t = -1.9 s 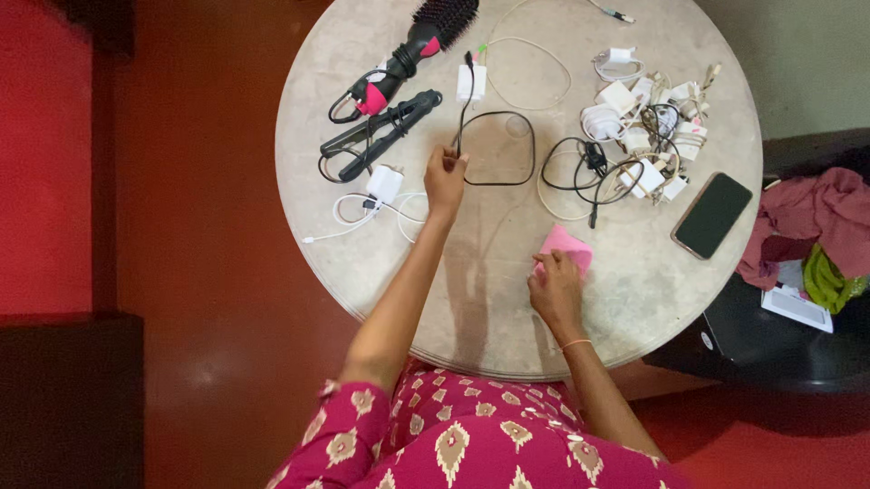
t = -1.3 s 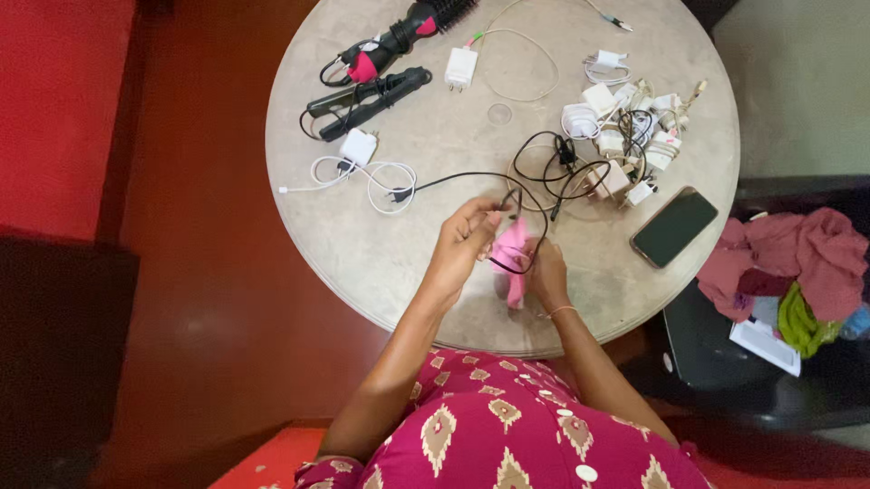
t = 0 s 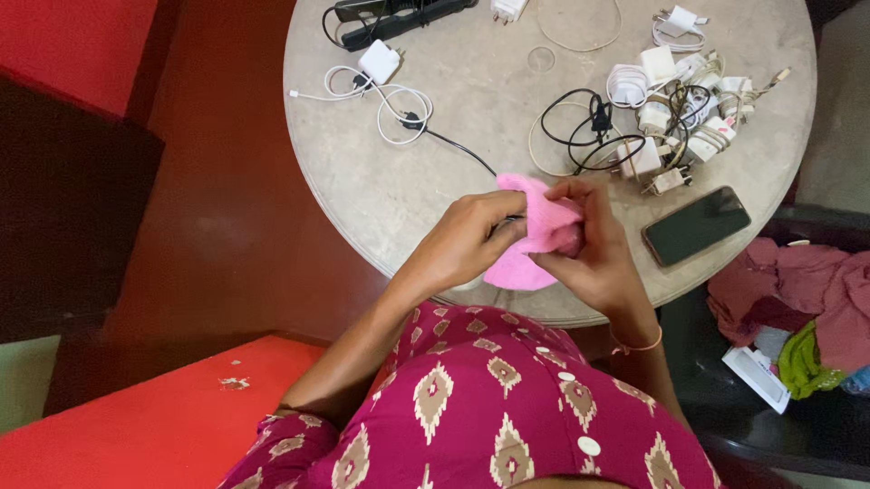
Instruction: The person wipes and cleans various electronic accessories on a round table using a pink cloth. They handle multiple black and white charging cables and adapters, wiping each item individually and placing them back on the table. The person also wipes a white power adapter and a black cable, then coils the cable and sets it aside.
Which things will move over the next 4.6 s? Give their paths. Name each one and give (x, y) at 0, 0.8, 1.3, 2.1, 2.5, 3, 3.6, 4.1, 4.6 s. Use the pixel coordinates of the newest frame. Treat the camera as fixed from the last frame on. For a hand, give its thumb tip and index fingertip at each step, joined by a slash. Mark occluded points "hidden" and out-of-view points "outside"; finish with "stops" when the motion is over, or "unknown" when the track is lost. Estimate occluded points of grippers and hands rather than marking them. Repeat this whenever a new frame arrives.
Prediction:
black power cable: (483, 166) (459, 203) (462, 170) (462, 173) (463, 175) (476, 186) (467, 180) (485, 227) (478, 218)
pink cloth: (533, 228) (537, 232) (589, 164) (548, 215) (545, 209) (628, 189) (546, 244) (556, 260) (573, 232)
left hand: (524, 227)/(514, 221) (432, 125)/(427, 110) (557, 250)/(552, 227) (543, 246)/(558, 187) (536, 256)/(565, 195) (528, 225)/(547, 203) (520, 230)/(538, 213) (486, 237)/(484, 222) (436, 179)/(441, 151)
right hand: (526, 251)/(547, 183) (556, 208)/(558, 188) (632, 158)/(605, 144) (542, 220)/(556, 201) (557, 186)/(571, 187) (690, 161)/(681, 169) (532, 259)/(541, 177) (547, 266)/(552, 253) (557, 231)/(571, 222)

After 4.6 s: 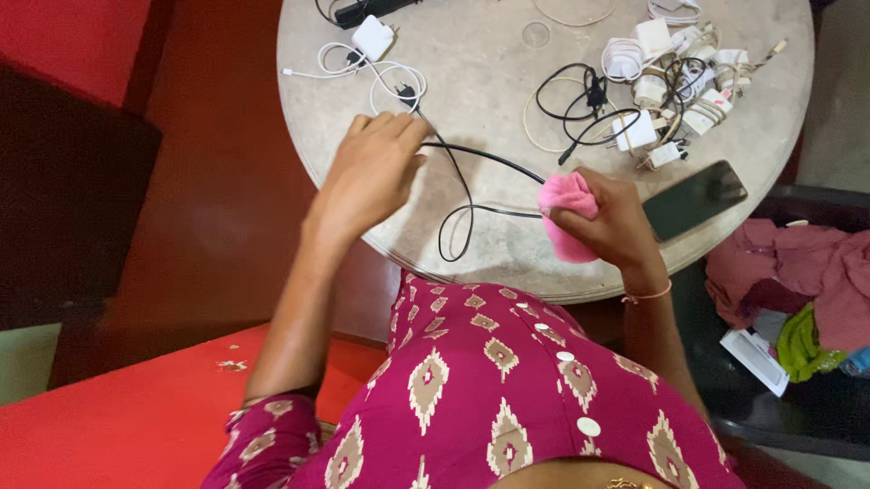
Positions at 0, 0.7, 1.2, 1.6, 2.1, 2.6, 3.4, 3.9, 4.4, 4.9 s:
black power cable: (472, 201) (500, 162) (512, 148) (515, 159) (524, 147) (463, 118) (550, 123) (483, 134) (488, 163) (462, 177)
pink cloth: (568, 213) (582, 211) (638, 207) (600, 203) (583, 181) (618, 182) (608, 210) (574, 238) (621, 191) (668, 208)
left hand: (428, 161)/(432, 132) (500, 133)/(453, 152) (415, 97)/(391, 129) (505, 113)/(503, 106) (535, 119)/(496, 155) (405, 82)/(382, 116) (550, 60)/(514, 100) (434, 35)/(410, 82) (432, 130)/(420, 158) (416, 141)/(396, 166)
right hand: (552, 213)/(566, 204) (561, 203)/(569, 199) (618, 193)/(626, 191) (579, 192)/(587, 190) (557, 176)/(568, 168) (602, 168)/(612, 165) (628, 171)/(591, 168) (563, 238)/(562, 223) (669, 158)/(633, 166) (704, 181)/(695, 188)

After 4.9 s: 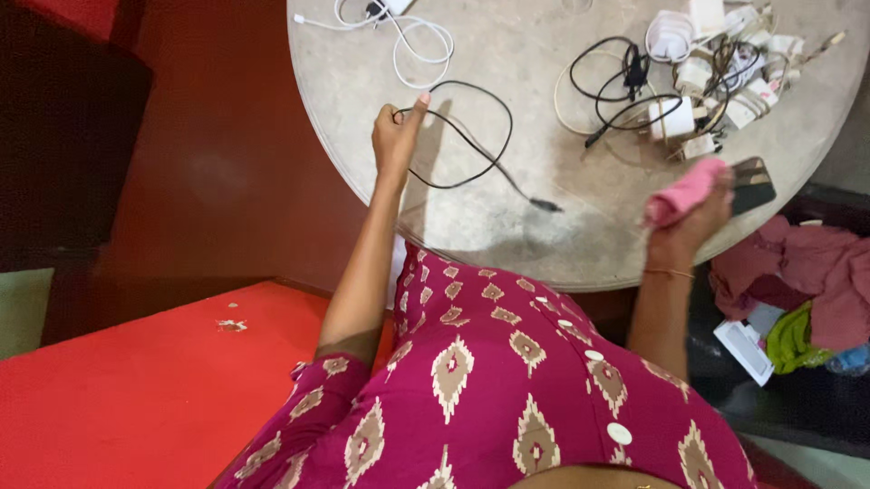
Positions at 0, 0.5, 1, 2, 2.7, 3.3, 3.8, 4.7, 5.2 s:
black power cable: (472, 144) (477, 128) (483, 128) (478, 130) (470, 132) stops
pink cloth: (684, 193) (556, 178) (555, 181) (570, 180) (499, 159) (499, 164) (511, 181) (538, 235) (538, 235)
left hand: (425, 100)/(401, 126) (411, 120)/(398, 123) (409, 128)/(406, 122) (412, 129)/(411, 123) (417, 127)/(411, 128) (414, 128)/(409, 129) (416, 129)/(409, 130) (418, 141)/(404, 128) (422, 147)/(411, 134)
right hand: (727, 167)/(715, 173) (557, 168)/(575, 159) (556, 172)/(566, 168) (578, 163)/(592, 166) (492, 156)/(496, 145) (499, 163)/(497, 156) (509, 178)/(511, 172) (533, 195)/(542, 187) (519, 157)/(508, 143)

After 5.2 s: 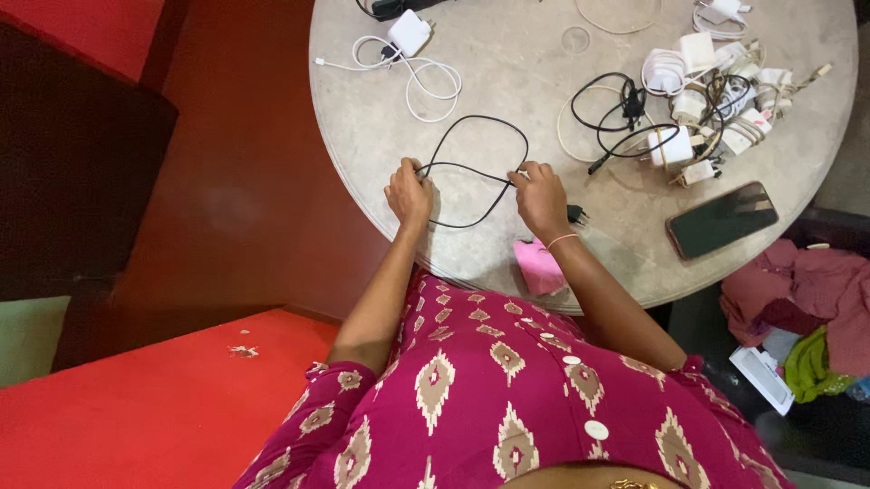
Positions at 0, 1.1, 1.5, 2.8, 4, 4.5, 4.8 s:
black power cable: (476, 171) (624, 108) (662, 111) (704, 90) stops
large white power adapter with cable: (409, 33) (409, 33) (409, 33) (409, 33) (409, 33) (426, 40) (430, 42)
left hand: (428, 180)/(418, 168) (581, 138)/(575, 135) (616, 130)/(588, 108) (494, 192)/(493, 193) (466, 145)/(465, 125) (437, 65)/(437, 35) (438, 81)/(432, 51)
right hand: (520, 189)/(510, 176) (699, 86)/(698, 87) (717, 104)/(717, 91) (508, 192)/(508, 187) (500, 203)/(499, 182) (502, 202)/(501, 185) (517, 202)/(514, 188)

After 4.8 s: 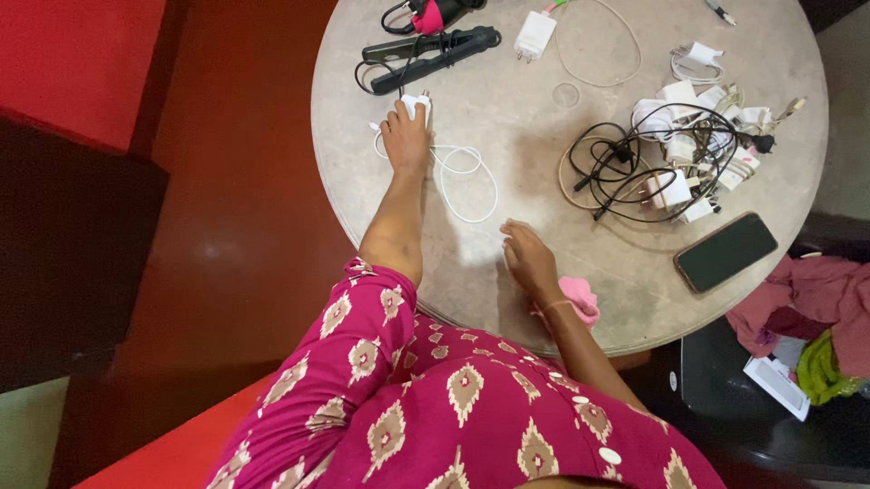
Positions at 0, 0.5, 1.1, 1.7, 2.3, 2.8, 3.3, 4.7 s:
pink cloth: (578, 300) (578, 300) (578, 300) (578, 300) (509, 319) (575, 310) (554, 305) (518, 285)
large white power adapter with cable: (416, 109) (447, 125) (585, 315) (588, 396) hidden (548, 472) (534, 434) (500, 271)
left hand: (424, 132)/(417, 106) (456, 146)/(421, 110) (562, 297)/(542, 233) (563, 297)/(536, 240) (517, 261)/(517, 223) (489, 233)/(522, 215) (525, 248)/(553, 213) (526, 191)/(546, 190)
right hand: (507, 245)/(503, 231) (579, 271)/(577, 259) (570, 272)/(567, 232) (566, 271)/(563, 250) (521, 313)/(514, 291) (571, 267)/(579, 235) (547, 231)/(563, 219) (625, 215)/(603, 176)

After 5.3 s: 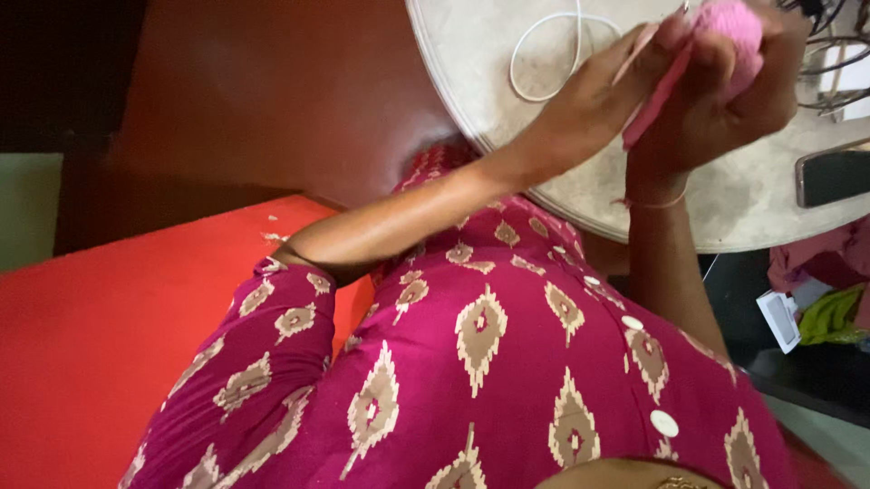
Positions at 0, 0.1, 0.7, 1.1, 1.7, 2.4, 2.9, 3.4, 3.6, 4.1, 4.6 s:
pink cloth: (714, 48) (726, 43) (825, 86) (726, 158) stops
large white power adapter with cable: (674, 27) (660, 37) (583, 94) (632, 93) (666, 80) (670, 90) (678, 90) (670, 80) (654, 84) (639, 92) (612, 103)
left hand: (663, 44)/(693, 36) (671, 21)/(701, 18) (547, 19)/(635, 57) (591, 34)/(654, 52) (672, 84)/(734, 16) (656, 105)/(720, 35) (643, 108)/(722, 23) (629, 112)/outside (630, 86)/outside (630, 61)/(672, 29) (618, 16)/(637, 19)
right hand: (718, 55)/(728, 31) (723, 40)/(734, 16) (849, 61)/(749, 41) (699, 122)/(743, 59) (647, 114)/(717, 20) (650, 118)/(721, 23) (654, 117)/(726, 16) (633, 120)/(742, 54) (638, 111)/(712, 79) (636, 104)/(667, 102) (580, 140)/(568, 126)

